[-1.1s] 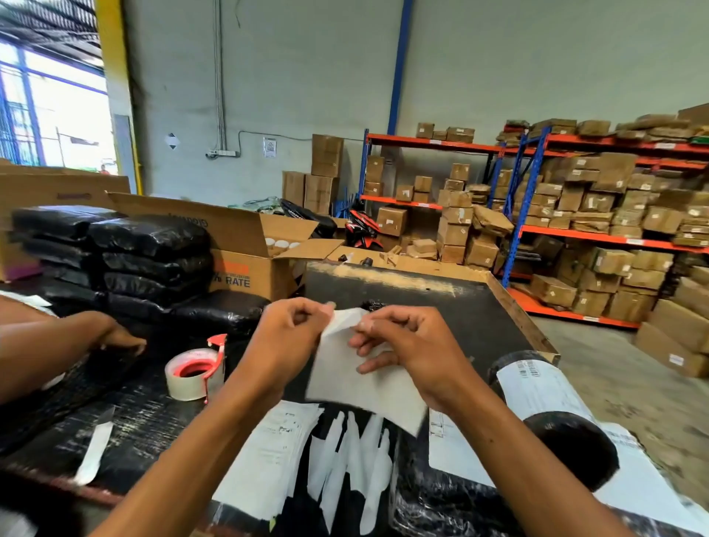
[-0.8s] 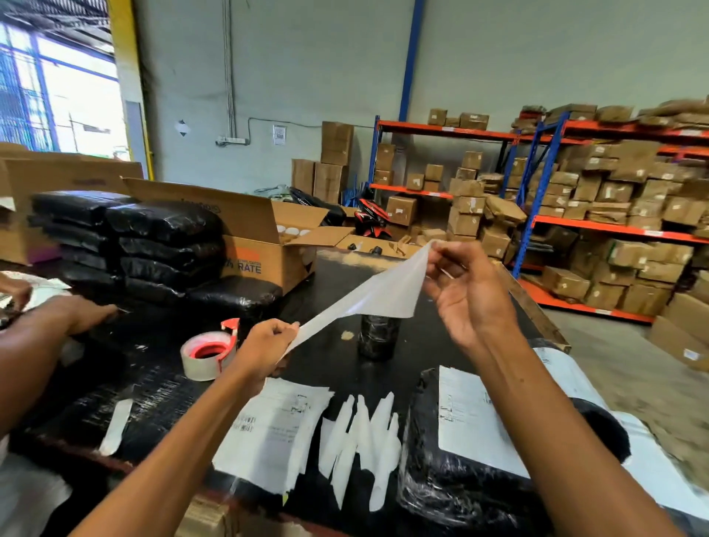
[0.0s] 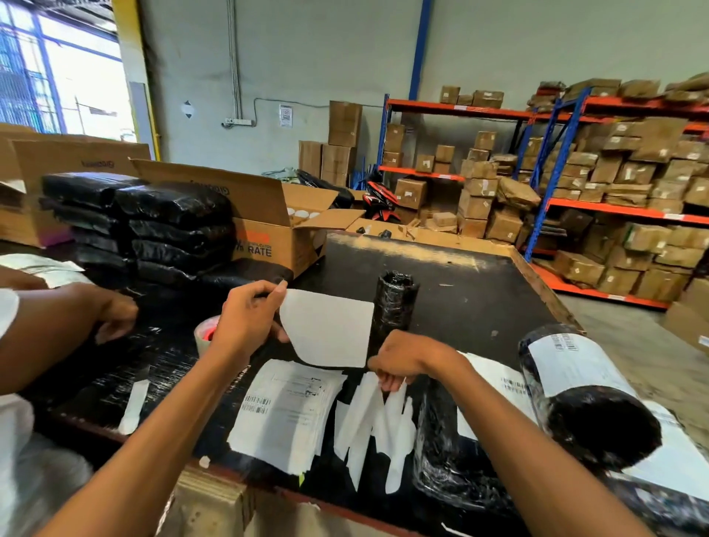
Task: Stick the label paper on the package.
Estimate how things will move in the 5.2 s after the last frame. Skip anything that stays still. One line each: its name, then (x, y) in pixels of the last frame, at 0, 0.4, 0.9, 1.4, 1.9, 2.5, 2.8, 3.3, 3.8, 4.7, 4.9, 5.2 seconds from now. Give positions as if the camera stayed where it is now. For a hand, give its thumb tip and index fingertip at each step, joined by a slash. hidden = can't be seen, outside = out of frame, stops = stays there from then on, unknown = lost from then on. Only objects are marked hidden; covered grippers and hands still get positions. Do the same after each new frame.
white shipping label: (327, 329) (323, 302) (363, 308) (383, 310) (444, 273) (483, 272) (495, 257) (478, 248) (452, 266) (438, 290) (427, 298) (425, 317)
small black wrapped cylindrical package: (394, 303) (394, 303) (394, 303) (394, 303) (394, 303) (401, 304) (425, 279) (430, 267) (429, 273) (433, 279) (431, 278) (438, 284)
left hand: (285, 282)/(293, 297) (301, 281)/(311, 291) (335, 256)/(350, 270) (352, 230)/(352, 224) (398, 231)/(390, 221) (409, 300)/(394, 293) (409, 259)/(401, 272) (406, 248)/(415, 258) (402, 249)/(418, 256) (402, 259)/(406, 270) (393, 259)/(399, 272) (404, 260)/(410, 275)
right hand: (376, 367)/(380, 383) (373, 355)/(386, 368) (402, 275)/(392, 318) (396, 278)/(375, 298) (432, 262)/(430, 265) (487, 248)/(483, 250) (498, 228)/(497, 228) (489, 214)/(490, 209) (472, 239)/(478, 237) (452, 256)/(483, 245) (452, 245)/(483, 231) (452, 239)/(462, 257)

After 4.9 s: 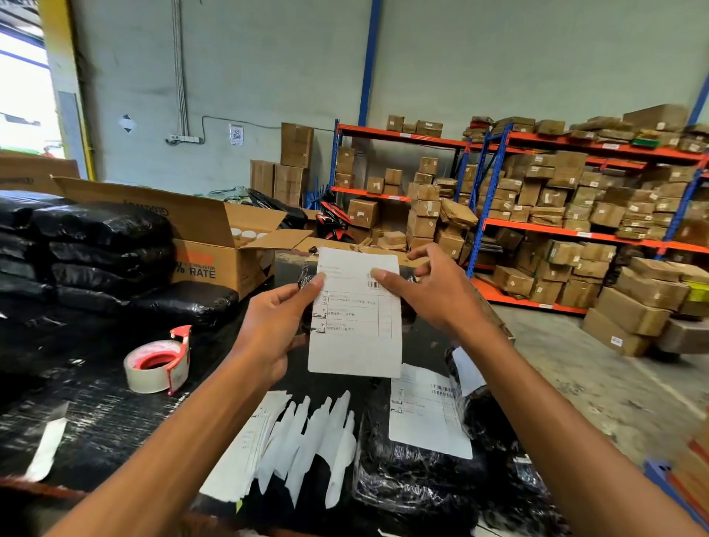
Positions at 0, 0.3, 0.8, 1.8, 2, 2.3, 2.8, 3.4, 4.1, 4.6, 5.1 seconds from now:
white shipping label: (356, 313) (353, 331) (358, 324) (369, 309) (383, 309) (393, 298) (430, 322) (435, 344) (457, 354) (465, 356) (467, 358)
small black wrapped cylindrical package: (354, 295) (360, 300) (367, 304) (377, 304) (387, 305) (402, 303) (440, 341) (434, 363) (465, 378) (475, 381) (478, 384)
larger black wrapped cylindrical package with label: (477, 390) (477, 390) (477, 390) (477, 390) (477, 390) (477, 390) (477, 390) (505, 394) (518, 393) (511, 396) (520, 395)
left hand: (322, 279)/(330, 290) (331, 279)/(338, 292) (349, 313)/(350, 294) (356, 300)/(351, 277) (374, 315)/(365, 277) (383, 293)/(372, 278) (407, 318)/(398, 305) (430, 348)/(396, 345) (463, 370)/(424, 356) (484, 378)/(437, 357) (464, 366)/(442, 358)
right hand: (375, 265)/(404, 251) (374, 259)/(387, 275) (362, 254)/(390, 280) (389, 264)/(407, 267) (404, 268)/(415, 278) (405, 285)/(430, 245) (441, 293)/(455, 264) (466, 353)/(461, 334) (508, 348)/(496, 341) (485, 352)/(479, 343) (503, 348)/(485, 341)

